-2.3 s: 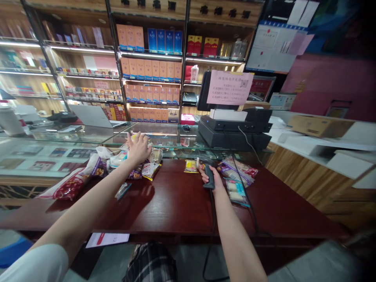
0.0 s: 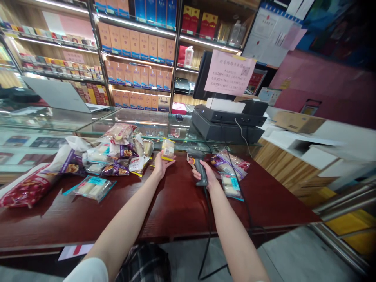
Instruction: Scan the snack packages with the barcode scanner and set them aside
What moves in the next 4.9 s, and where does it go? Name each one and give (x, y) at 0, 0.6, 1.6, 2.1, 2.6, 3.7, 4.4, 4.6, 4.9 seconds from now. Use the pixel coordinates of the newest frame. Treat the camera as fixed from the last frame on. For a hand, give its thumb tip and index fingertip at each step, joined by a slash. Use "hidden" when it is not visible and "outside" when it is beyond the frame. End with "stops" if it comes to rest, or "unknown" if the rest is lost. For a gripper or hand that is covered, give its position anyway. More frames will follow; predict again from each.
black barcode scanner: (200, 168) (199, 168) (202, 167) (202, 167) (207, 163) (200, 166) (201, 168) stops
small yellow snack packet: (169, 149) (167, 147) (160, 153) (157, 153) stops
white and beige snack packet: (191, 160) (191, 160) (191, 160) (191, 160) (195, 161) (179, 163) (170, 159) stops
left hand: (163, 152)/(167, 151) (167, 154)/(166, 152) (161, 158)/(159, 154) (169, 162)/(167, 159) (171, 161)/(171, 158) (181, 164)/(178, 154) (167, 152)/(173, 151) (167, 153)/(172, 154) (167, 152)/(167, 150)
right hand: (199, 160)/(194, 160) (197, 162)/(193, 161) (201, 161)/(194, 161) (202, 160)/(195, 160) (208, 157)/(203, 158) (199, 159)/(195, 160) (199, 161)/(194, 160) (198, 161)/(193, 161) (196, 162)/(193, 163)

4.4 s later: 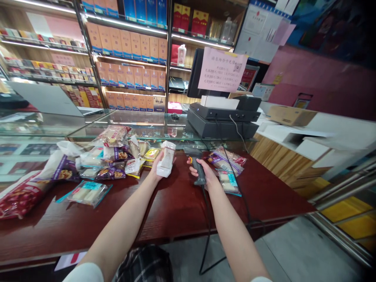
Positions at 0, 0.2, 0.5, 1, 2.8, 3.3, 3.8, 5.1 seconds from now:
black barcode scanner: (198, 167) (198, 167) (197, 168) (197, 169) (223, 161) (219, 156) (203, 160) (213, 164)
white and beige snack packet: (166, 159) (166, 158) (165, 158) (165, 156) (151, 148) stops
purple and white snack packet: (226, 164) (226, 164) (226, 164) (226, 164) (226, 164) (226, 164) (203, 165) (191, 164)
left hand: (163, 152)/(169, 151) (164, 153)/(168, 154) (163, 153)/(164, 150) (166, 152)/(160, 145) (164, 166)/(167, 157) (165, 167)/(167, 162) (173, 170)/(175, 162) (179, 169)/(178, 160)
right hand: (196, 160)/(191, 159) (195, 159)/(190, 160) (193, 161)/(189, 162) (193, 162)/(190, 163) (220, 154)/(219, 155) (217, 152)/(217, 152) (203, 151)/(201, 153) (212, 158)/(208, 155)

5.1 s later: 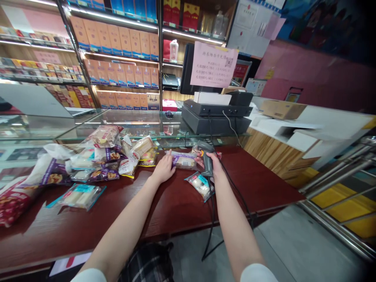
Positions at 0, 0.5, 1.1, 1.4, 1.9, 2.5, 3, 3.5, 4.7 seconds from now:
purple and white snack packet: (184, 161) (178, 154) (167, 144) (168, 143) (139, 135) (135, 138) (132, 138) (139, 141) (139, 141)
blue and clear snack packet: (200, 185) (200, 185) (200, 185) (200, 185) (200, 185) (200, 185) (200, 185) (200, 185) (165, 152)
left hand: (174, 166)/(173, 157) (173, 165)/(168, 155) (165, 159)/(158, 147) (165, 159)/(158, 147) (142, 148)/(135, 137) (145, 149)/(142, 142) (149, 152)/(144, 138) (190, 180)/(197, 171) (162, 152)/(162, 155)
right hand: (205, 153)/(202, 151) (202, 155)/(199, 156) (196, 158)/(194, 156) (197, 157)/(196, 157) (198, 158)/(195, 157) (199, 157)/(194, 156) (202, 155)/(198, 156) (211, 153)/(207, 153) (201, 156)/(196, 158)

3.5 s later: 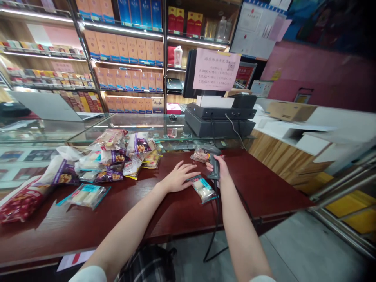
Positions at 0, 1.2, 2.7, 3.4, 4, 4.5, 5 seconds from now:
black barcode scanner: (214, 161) (205, 165) (209, 161) (206, 167) (211, 162) stops
blue and clear snack packet: (203, 189) (167, 154) (169, 147) (136, 140) stops
red and clear snack packet: (201, 156) (201, 156) (201, 156) (191, 161) (189, 163) (186, 163) (178, 151)
left hand: (192, 183)/(199, 174) (165, 154)/(165, 157) (167, 155)/(165, 151) (142, 147)/(143, 138) (170, 159)/(171, 151) (175, 169)/(178, 164) (171, 159)/(173, 157)
right hand: (213, 156)/(210, 156) (203, 159)/(198, 161) (206, 156)/(207, 153) (203, 162)/(202, 161) (209, 156)/(207, 155) stops

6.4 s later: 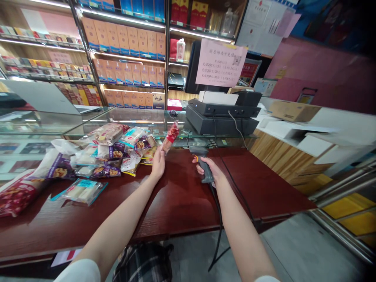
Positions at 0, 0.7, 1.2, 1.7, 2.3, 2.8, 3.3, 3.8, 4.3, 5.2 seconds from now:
black barcode scanner: (204, 165) (206, 159) (188, 162) (174, 156) (141, 163) (142, 162) (151, 168) (154, 171) (154, 171) (144, 162)
red and clear snack packet: (170, 138) (170, 153) (167, 157) (167, 157) (169, 156) (183, 152) (187, 148) (183, 150) (183, 151) (190, 155)
left hand: (163, 151)/(165, 144) (171, 161)/(172, 153) (184, 162)/(185, 159) (174, 152)/(175, 151) (143, 153)/(150, 159) (143, 155)/(152, 158) (149, 158)/(160, 163) (152, 160)/(163, 169) (152, 159)/(163, 169) (140, 151)/(153, 158)
right hand: (201, 158)/(197, 158) (210, 153)/(202, 154) (190, 159)/(187, 156) (187, 163)/(185, 156) (155, 169)/(165, 152) (183, 156)/(184, 153) (198, 154)/(191, 149) (193, 153)/(187, 149) (192, 153)/(186, 150) (185, 161)/(185, 157)

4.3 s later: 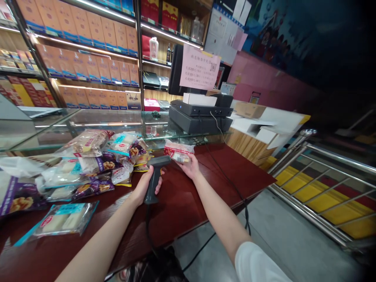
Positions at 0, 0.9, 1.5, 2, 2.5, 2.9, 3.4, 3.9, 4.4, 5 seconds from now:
black barcode scanner: (155, 177) (143, 169) (139, 167) (129, 163) (101, 159) (92, 158) (106, 160) (120, 163) (140, 170) (144, 171)
blue and clear snack packet: (122, 142) (122, 142) (122, 142) (122, 142) (122, 142) (120, 144) (136, 150) (164, 152) (170, 153) (166, 153)
red and clear snack packet: (179, 152) (185, 155) (204, 161) (208, 161) stops
left hand: (153, 165)/(163, 173) (139, 159)/(151, 164) (134, 158)/(148, 162) (121, 155)/(138, 157) (81, 151)/(111, 152) (73, 151)/(103, 152) (92, 152)/(113, 153) (113, 153)/(126, 159) (137, 159)/(147, 172) (142, 159)/(152, 167)
right hand: (188, 153)/(180, 151) (180, 162)/(179, 158) (197, 163)/(194, 159) (197, 161)/(194, 160) (183, 161)/(180, 153) (130, 154)/(124, 138) (140, 157)/(140, 147) (166, 151)/(166, 152) (170, 156)/(173, 153) (166, 159)/(168, 155)

